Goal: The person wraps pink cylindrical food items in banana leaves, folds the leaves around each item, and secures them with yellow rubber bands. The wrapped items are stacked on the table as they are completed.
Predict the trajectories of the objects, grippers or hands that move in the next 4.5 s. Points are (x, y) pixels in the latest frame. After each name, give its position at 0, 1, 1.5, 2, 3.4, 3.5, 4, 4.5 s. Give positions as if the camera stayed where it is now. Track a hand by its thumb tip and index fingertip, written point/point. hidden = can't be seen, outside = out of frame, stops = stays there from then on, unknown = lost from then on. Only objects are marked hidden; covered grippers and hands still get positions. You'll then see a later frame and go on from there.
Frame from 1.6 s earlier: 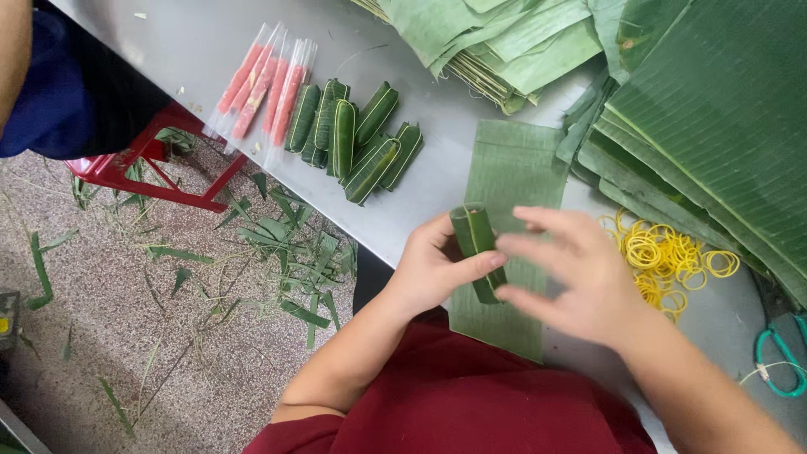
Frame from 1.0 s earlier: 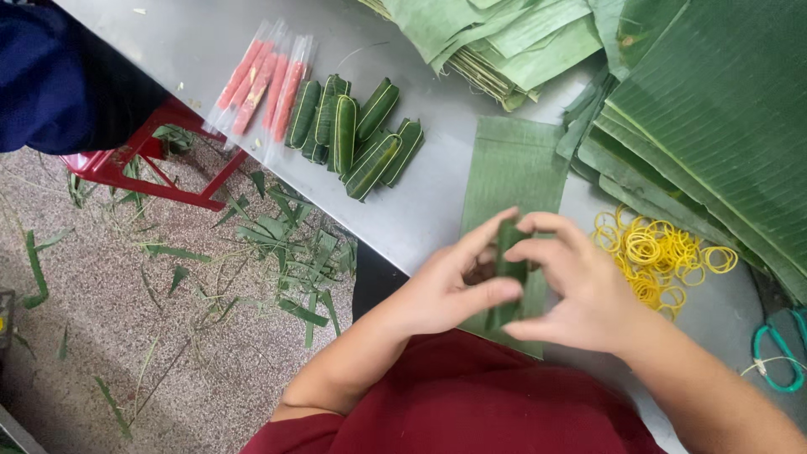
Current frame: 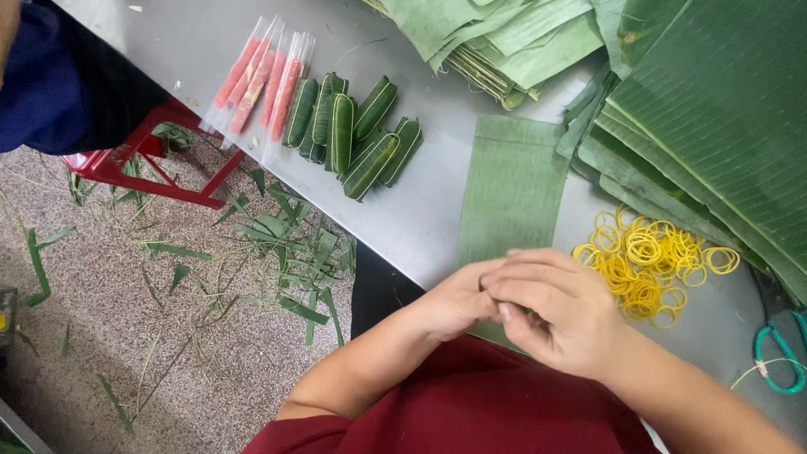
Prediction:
banana leaf roll: (489, 293) (511, 309) (514, 284) (515, 291) (493, 244) (465, 226) (486, 269) (495, 284)
yellow rubber band: hidden hidden hidden (538, 291) (487, 243) (480, 271) (486, 275) (518, 283)
left hand: (498, 301)/(537, 270) (496, 339)/(516, 255) (501, 318)/(511, 244) (509, 343)/(521, 238) (494, 274)/(499, 213) (460, 249)/(479, 204) (510, 309)/(468, 228) (493, 345)/(493, 235)
right hand: (500, 305)/(495, 288) (519, 273)/(504, 266) (612, 235)/(609, 224) (548, 275)/(551, 265) (496, 303)/(496, 289) (494, 331)/(490, 310) (511, 283)/(489, 244) (528, 254)/(500, 239)

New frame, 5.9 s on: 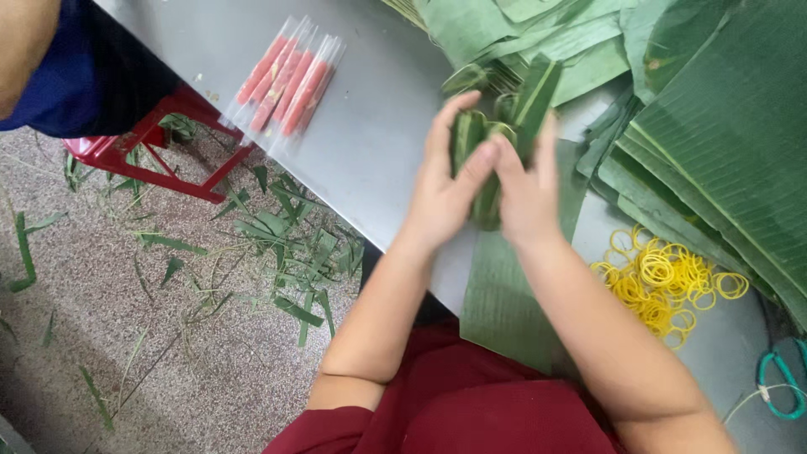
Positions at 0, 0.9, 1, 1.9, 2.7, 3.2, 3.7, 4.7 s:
bunch of banana leaf rolls: (498, 145) (538, 190) (540, 193) (532, 219) (524, 178) (469, 93) (477, 216) (482, 211)
left hand: (494, 154)/(465, 101) (555, 267)/(488, 144) (559, 274)/(482, 143) (536, 273)/(510, 154) (513, 188)/(485, 116) (462, 114)/(442, 26) (485, 283)/(431, 154) (497, 274)/(436, 157)
right hand: (498, 140)/(533, 95) (553, 226)/(561, 150) (565, 219)/(563, 151) (516, 282)/(545, 174) (520, 202)/(540, 116) (449, 131)/(538, 46) (482, 295)/(518, 147) (484, 316)/(558, 178)

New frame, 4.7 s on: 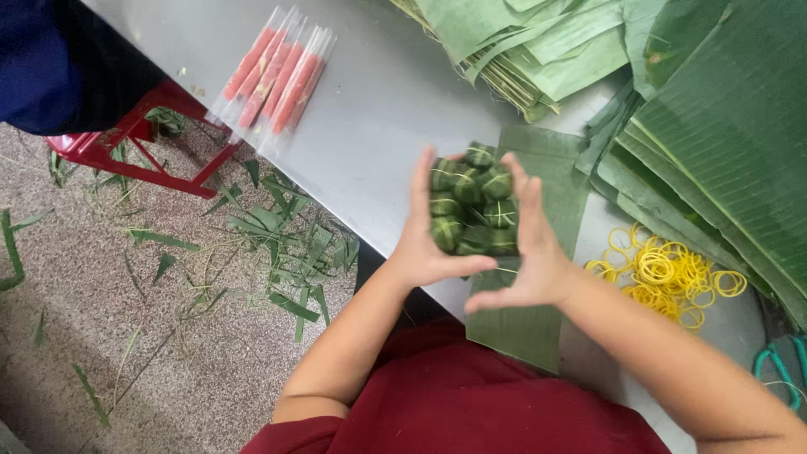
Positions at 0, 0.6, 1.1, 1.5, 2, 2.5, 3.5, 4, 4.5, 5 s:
bunch of banana leaf rolls: (474, 203) (490, 251) (493, 241) (451, 279) (376, 292) (379, 289) (372, 300) (378, 288) (384, 276) (381, 274)
banana leaf roll: hidden (498, 295) (508, 287) (476, 333) (414, 310) (416, 306) hidden hidden hidden hidden
banana leaf roll: hidden (528, 284) (533, 264) (497, 301) (409, 280) (412, 276) hidden hidden hidden hidden
yellow rubber band: hidden hidden hidden hidden hidden hidden hidden hidden (376, 290) (389, 305)
left hand: (489, 267)/(427, 150) (487, 330)/(464, 173) (507, 318)/(453, 176) (462, 333)/(413, 224) (414, 318)/(332, 267) (414, 319)/(332, 263) (412, 309)/(337, 249) (408, 306)/(356, 251) (421, 310)/(339, 252) (419, 303)/(337, 267)
right hand: (476, 309)/(549, 170) (494, 316)/(543, 183) (500, 312)/(529, 176) (476, 327)/(456, 202) (446, 293)/(402, 226) (608, 254)/(615, 251) (330, 254)/(330, 241) (338, 284)/(333, 266) (424, 296)/(418, 289) (390, 217)/(389, 217)

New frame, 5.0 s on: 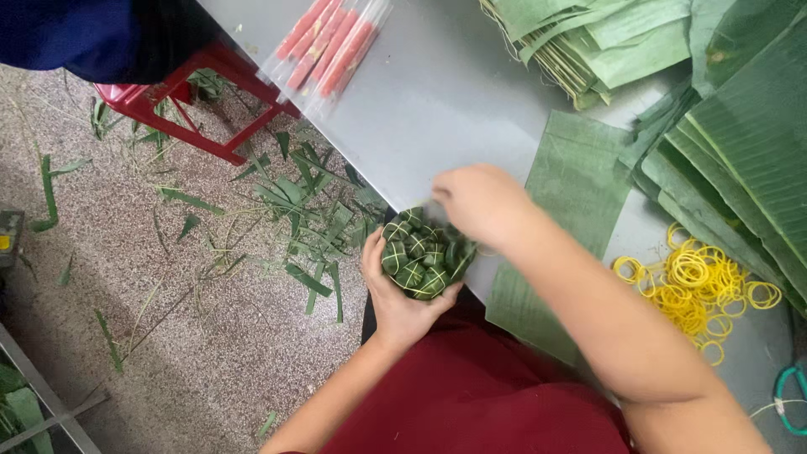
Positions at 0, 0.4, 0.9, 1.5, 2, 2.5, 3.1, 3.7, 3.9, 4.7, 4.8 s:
bunch of banana leaf rolls: (424, 253) (420, 259) (432, 96) (442, 82) (446, 77) stops
banana leaf roll: hidden (456, 266) (468, 114) (469, 111) (522, 211) (526, 234) (523, 247) (519, 281) (522, 278) (533, 267) (531, 283)
banana leaf roll: hidden (446, 237) (466, 80) (474, 63) (485, 71) stops
yellow rubber band: (426, 285) (436, 300) (442, 138) (453, 128) (467, 117) stops
left hand: (456, 286)/(381, 242) (456, 286)/(371, 237) (455, 143)/(388, 60) (453, 137)/(430, 69) (456, 245)/(498, 175) (515, 255)/(536, 212) (509, 313)/(511, 188) (509, 287)/(526, 223) (510, 284)/(549, 245) (508, 287)/(537, 232) (509, 308)/(528, 234)
right hand: (437, 198)/(434, 197) (477, 261)/(442, 237) (493, 98)/(461, 69) (457, 129)/(469, 93) (560, 203)/(568, 180) (534, 241)/(567, 189) (525, 300)/(542, 226) (517, 293)/(509, 254) (516, 289)/(516, 267) (548, 250)/(536, 236) (546, 245)/(533, 233)

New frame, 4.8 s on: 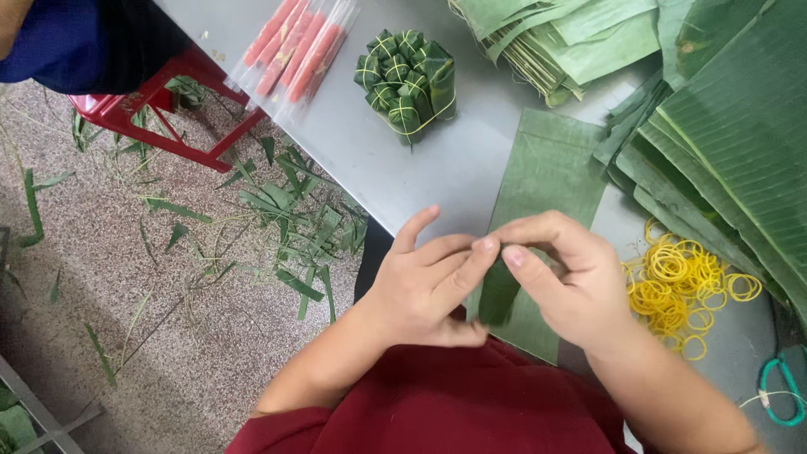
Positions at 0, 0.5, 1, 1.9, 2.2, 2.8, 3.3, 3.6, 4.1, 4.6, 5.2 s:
banana leaf roll: (499, 288) (400, 243) (427, 243) (476, 239) (430, 211) (482, 221) (468, 272) (491, 144) hidden hidden hidden
banana leaf roll: (440, 77) (440, 77) (440, 77) (440, 77) (440, 77) (440, 77) (440, 77) (440, 77) (440, 77) (429, 115) (524, 215)
yellow rubber band: hidden (463, 251) (464, 237) (464, 236) (480, 242) (468, 229) (478, 274) (493, 144) hidden hidden hidden
left hand: (482, 313)/(492, 239) (422, 288)/(375, 193) (400, 298)/(448, 206) (464, 277)/(491, 209) (460, 249)/(419, 170) (505, 279)/(455, 173) (464, 334)/(479, 210) (464, 225)/(428, 121) (445, 205)/(433, 178) (434, 146)/(415, 75) (484, 288)/(476, 159)
right hand: (512, 249)/(500, 237) (471, 264)/(461, 245) (476, 243)/(477, 237) (481, 294)/(487, 289) (549, 290)/(494, 281) (502, 275)/(479, 232) (529, 210)/(492, 200) (476, 165)/(489, 107) (420, 157)/(420, 107) (442, 138)/(434, 99) (563, 155)/(548, 151)

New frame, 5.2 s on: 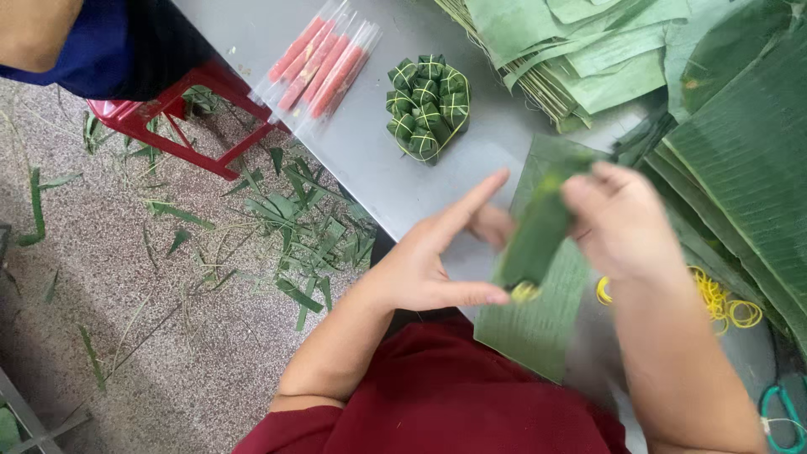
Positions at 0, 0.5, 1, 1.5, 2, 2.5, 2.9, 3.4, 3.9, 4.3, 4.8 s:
banana leaf roll: (538, 232) (515, 265) (498, 253) (507, 266) (511, 268) (508, 280) (526, 303) (546, 315) (539, 293) (557, 292) (566, 321)
yellow rubber band: (523, 291) (532, 322) (527, 315) (521, 308) (688, 251) hidden hidden hidden hidden hidden hidden
left hand: (498, 302)/(495, 177) (515, 321)/(501, 205) (498, 309)/(484, 206) (508, 321)/(496, 225) (513, 316)/(506, 228) (500, 345)/(495, 219) (506, 380)/(500, 222) (517, 377)/(532, 245) (529, 350)/(527, 237) (538, 353)/(546, 235) (536, 379)/(563, 261)
right hand: (576, 176)/(561, 171) (514, 225)/(500, 221) (513, 320)/(505, 293) (528, 308)/(526, 298) (690, 258)/(682, 255) (527, 332)/(529, 238) (539, 381)/(537, 260) (538, 372)/(555, 287) (635, 286)/(638, 266) (641, 304)/(643, 290) (688, 298)/(691, 290)

